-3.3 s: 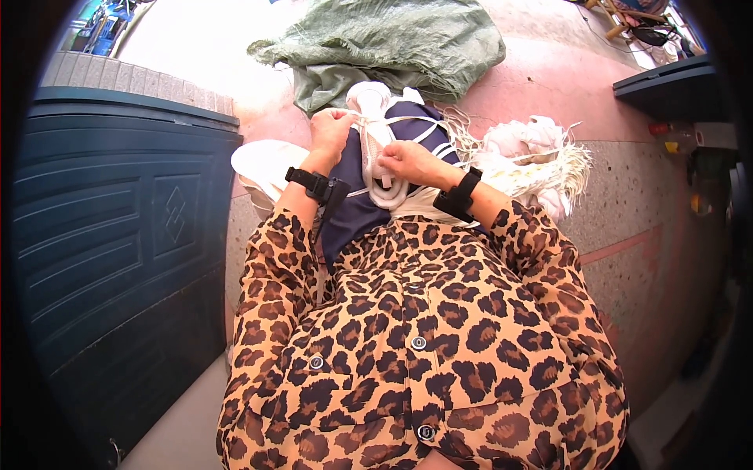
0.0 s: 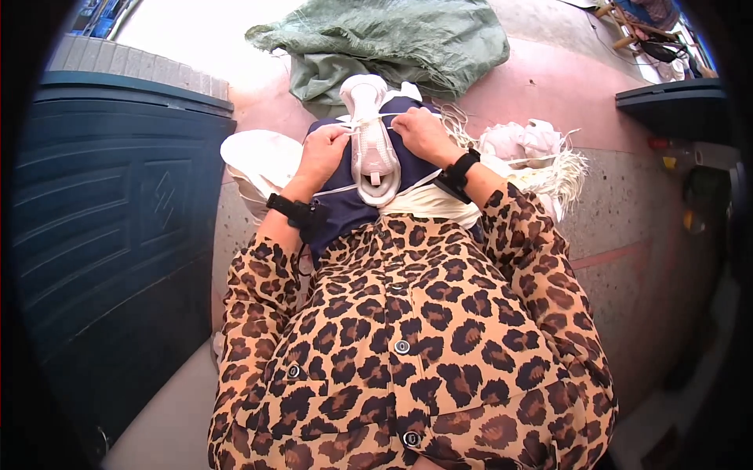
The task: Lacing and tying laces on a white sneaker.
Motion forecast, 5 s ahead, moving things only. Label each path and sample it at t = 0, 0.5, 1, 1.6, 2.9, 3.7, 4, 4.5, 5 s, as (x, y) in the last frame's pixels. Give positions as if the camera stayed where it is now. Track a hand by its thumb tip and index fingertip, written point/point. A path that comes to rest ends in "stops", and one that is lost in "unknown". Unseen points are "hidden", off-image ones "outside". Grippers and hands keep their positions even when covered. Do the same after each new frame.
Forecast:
white shoelace: (368, 117) (367, 121) (367, 119) (369, 120) hidden (353, 120) (351, 121) (371, 121) (365, 121)
left hand: (348, 134)/(350, 132) (347, 130)/(343, 132) (357, 133)/(352, 130) (352, 132)/(351, 130) (369, 105)/(373, 100) (336, 115)/(336, 104) (332, 116)/(333, 106) (351, 123)/(355, 117) (305, 122)/(309, 130)
right hand: (397, 125)/(396, 127) (388, 129)/(390, 126) (383, 133)/(396, 131) (392, 134)/(390, 127) unknown

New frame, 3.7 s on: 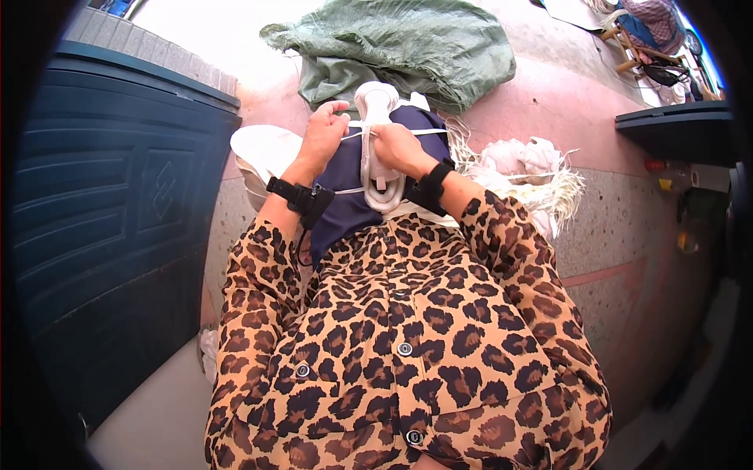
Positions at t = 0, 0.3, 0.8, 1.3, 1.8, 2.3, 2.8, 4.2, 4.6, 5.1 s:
white shoelace: (364, 125) (361, 125) (382, 126) (378, 125) (378, 132) (377, 133) (375, 132) (390, 132) (385, 131) (377, 134)
left hand: (348, 118)/(348, 108) (344, 118)/(345, 109) (362, 127)/(365, 121) (319, 121)/(322, 129) (218, 134)/(228, 129) (354, 143)/(354, 139) (351, 142)/(350, 143) (374, 131)/(375, 131) (378, 134)/(378, 126) (358, 153)/(357, 150)

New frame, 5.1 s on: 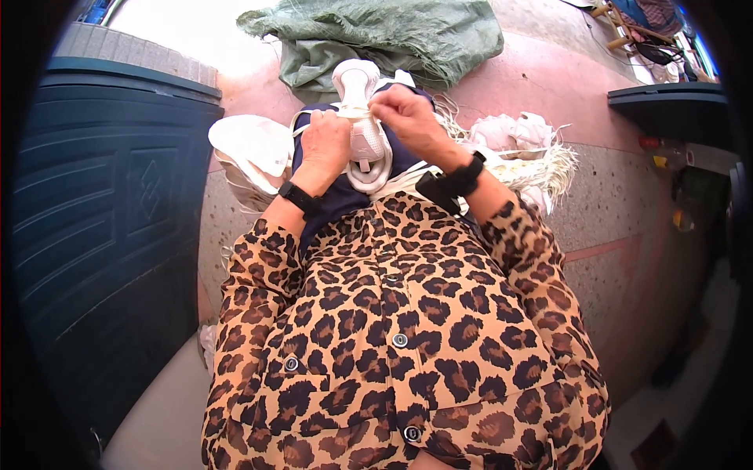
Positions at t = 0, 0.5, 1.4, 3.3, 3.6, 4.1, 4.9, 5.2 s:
white shoelace: (359, 113) (370, 114) (385, 117) (361, 115) (360, 116) (363, 115) stops
left hand: (341, 134)/(340, 132) (362, 128)/(357, 128) (388, 95)/(385, 101) (277, 103)/(281, 106) (281, 104)/(286, 105) (345, 124)/(352, 124) (327, 124)/(342, 111) (351, 124)/(362, 118)
right hand: (375, 111)/(374, 112) (380, 120)/(381, 114) (400, 90)/(396, 105) (388, 96)/(384, 102) (408, 83)/(398, 85) (446, 82)/(432, 84) (443, 93)/(431, 96) (446, 95)/(434, 99)

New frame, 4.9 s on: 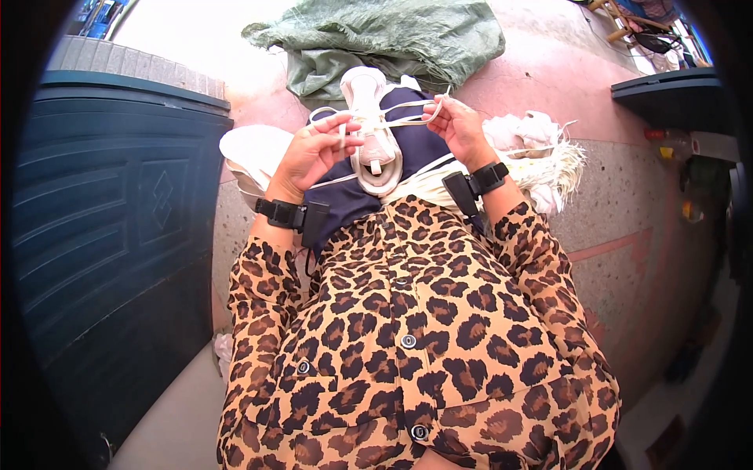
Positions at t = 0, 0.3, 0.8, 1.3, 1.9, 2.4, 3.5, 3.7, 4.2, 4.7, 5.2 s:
left hand: (336, 131)/(350, 118) (359, 131)/(370, 124) (245, 104)/(251, 111) (336, 111)/(335, 107) (361, 118)/(353, 120) (238, 114)/(243, 120) (336, 130)/(337, 132) (360, 133)/(348, 125) (360, 134)/(349, 133) (348, 131)/(343, 133) (322, 129)/(323, 134)
right hand: (447, 96)/(436, 99) (450, 98)/(439, 102) (483, 108)/(481, 110) (487, 118)/(482, 117) (589, 150)/(584, 147) (570, 147)/(566, 145) (392, 117)/(395, 114) (378, 121)/(378, 110) (395, 102)/(397, 107) (400, 126)/(409, 132) (420, 109)/(421, 110)

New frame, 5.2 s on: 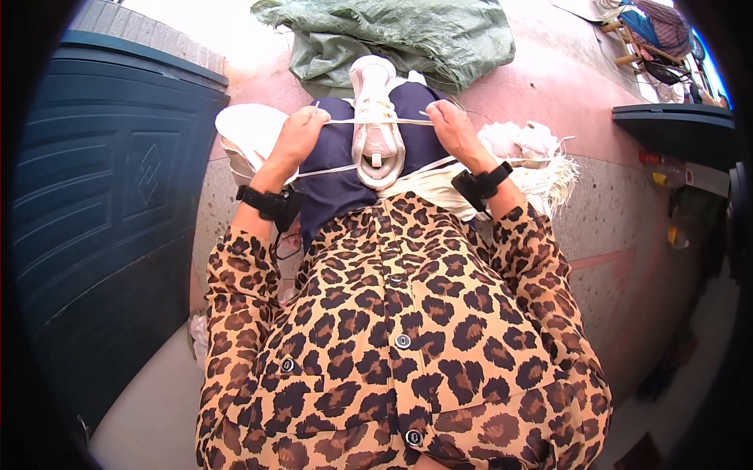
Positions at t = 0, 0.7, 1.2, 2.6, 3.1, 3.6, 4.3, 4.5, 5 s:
left hand: (326, 115)/(326, 119) (347, 128)/(343, 130) (355, 125)/(348, 128) (359, 112)/(349, 114) (342, 135)/(339, 134) (342, 122)/(343, 118) (340, 118)/(340, 108) (341, 119)/(341, 107) (346, 111)/(350, 105)
right hand: (428, 106)/(428, 108) (408, 122)/(410, 125) (401, 122)/(406, 126) (405, 124)/(401, 122) (398, 129)/(401, 129) (561, 58)/(545, 50) (370, 133)/(361, 135) (368, 134)/(368, 135) (546, 34)/(531, 41)

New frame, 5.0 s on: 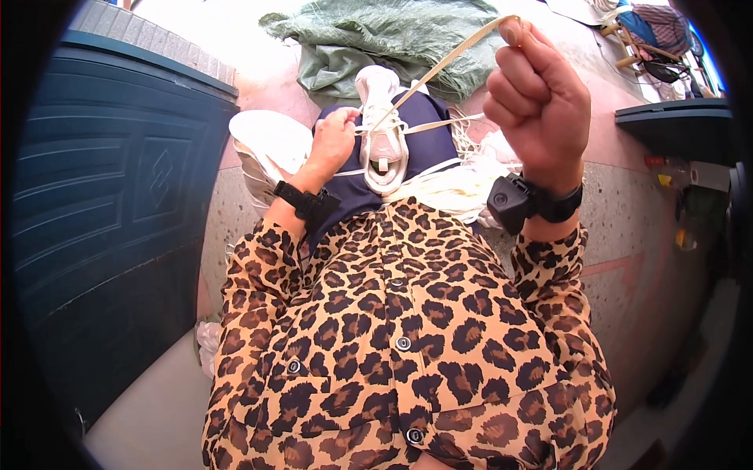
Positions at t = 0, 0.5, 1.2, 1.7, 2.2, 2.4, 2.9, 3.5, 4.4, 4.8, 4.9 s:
white sneaker upper with laces: (381, 130) (381, 130) (381, 130) (379, 129) (377, 126) (375, 127) (377, 125) (376, 130) (346, 122) stops
white shoelace: (381, 120) (390, 108) (377, 127) (376, 128) (379, 125) (377, 127) (378, 122) (379, 127) (366, 127) stops
white sneaker upper: (271, 137) (271, 137) (271, 137) (271, 137) (271, 137) (271, 137) (271, 137) (271, 137) (234, 145) (295, 108) (313, 109)
left hand: (350, 120)/(354, 115) (408, 138)/(416, 134) (348, 149)/(351, 148) (348, 141)/(346, 146) (362, 141)/(358, 140) (365, 150)/(356, 147) (369, 150)/(368, 149) (346, 83)/(337, 81) (191, 134)/(188, 129) (278, 106)/(278, 92) (274, 126)/(281, 121)
right hand: (525, 33)/(510, 40) (508, 15)/(487, 17) (417, 144)/(416, 146) (405, 142)/(405, 143) (402, 143)/(414, 146) (403, 146)/(412, 146) (401, 149)/(402, 149) (401, 97)/(404, 97) (496, 59)/(487, 61) (304, 157)/(318, 150) (317, 145)/(334, 147)

